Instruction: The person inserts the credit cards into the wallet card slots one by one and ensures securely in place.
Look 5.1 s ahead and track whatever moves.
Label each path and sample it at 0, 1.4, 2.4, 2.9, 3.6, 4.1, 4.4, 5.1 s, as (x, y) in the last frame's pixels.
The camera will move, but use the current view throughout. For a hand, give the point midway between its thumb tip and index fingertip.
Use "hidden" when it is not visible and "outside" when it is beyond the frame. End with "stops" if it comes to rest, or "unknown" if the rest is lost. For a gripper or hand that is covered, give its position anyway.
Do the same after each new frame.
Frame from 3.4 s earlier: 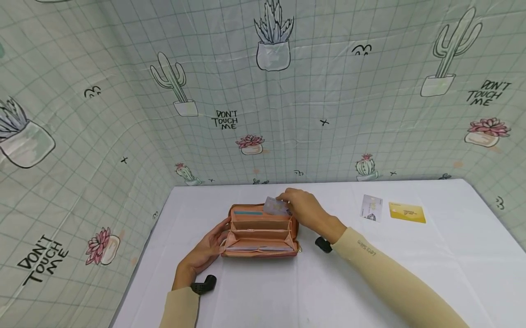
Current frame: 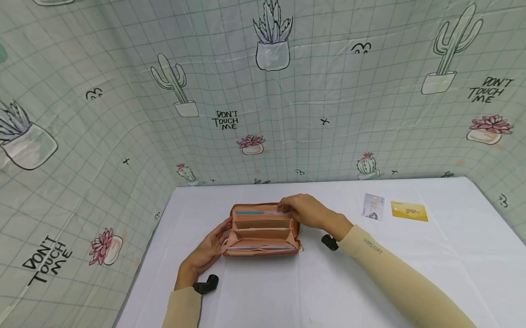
silver-white patterned credit card: (373, 207) (373, 206) (352, 205) (342, 209) (319, 198) (284, 199) (272, 203) (259, 203)
right hand: (284, 210) (373, 204) (355, 207) (347, 209) (327, 194) (293, 195) (280, 198) (267, 198)

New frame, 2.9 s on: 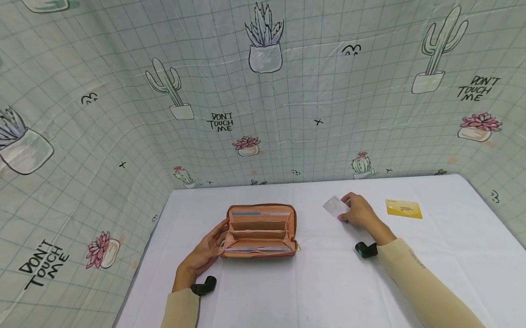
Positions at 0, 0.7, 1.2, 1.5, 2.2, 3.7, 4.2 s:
silver-white patterned credit card: (337, 208) (314, 198) (280, 199) (268, 203) (255, 204) (246, 209) (246, 210)
right hand: (343, 208) (322, 194) (289, 195) (276, 199) (263, 198) (253, 202) (251, 205)

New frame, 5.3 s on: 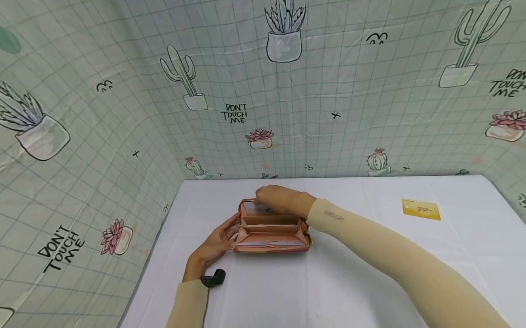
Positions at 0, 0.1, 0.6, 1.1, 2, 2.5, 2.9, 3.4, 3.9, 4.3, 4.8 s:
right hand: (264, 208) (263, 208) (262, 208) (264, 209) (299, 199) (360, 199) (402, 204) (423, 207) (422, 209) (423, 210) (428, 208)

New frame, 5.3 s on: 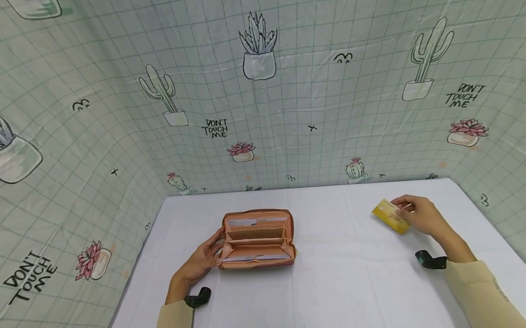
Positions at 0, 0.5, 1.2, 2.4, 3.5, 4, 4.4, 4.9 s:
yellow credit card: (392, 216) (369, 214) (334, 210) (275, 207) (273, 214) (270, 217) stops
right hand: (394, 207) (373, 206) (341, 204) (283, 202) (275, 208) (271, 212) (271, 212) (269, 218)

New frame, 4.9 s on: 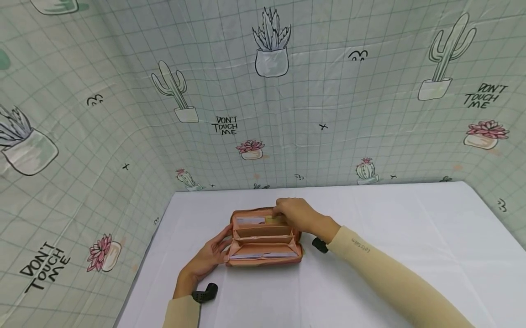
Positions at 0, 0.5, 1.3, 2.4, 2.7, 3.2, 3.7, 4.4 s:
right hand: (277, 217) (281, 216) (281, 215) (281, 217) (280, 217) (281, 216) (306, 217) (361, 229)

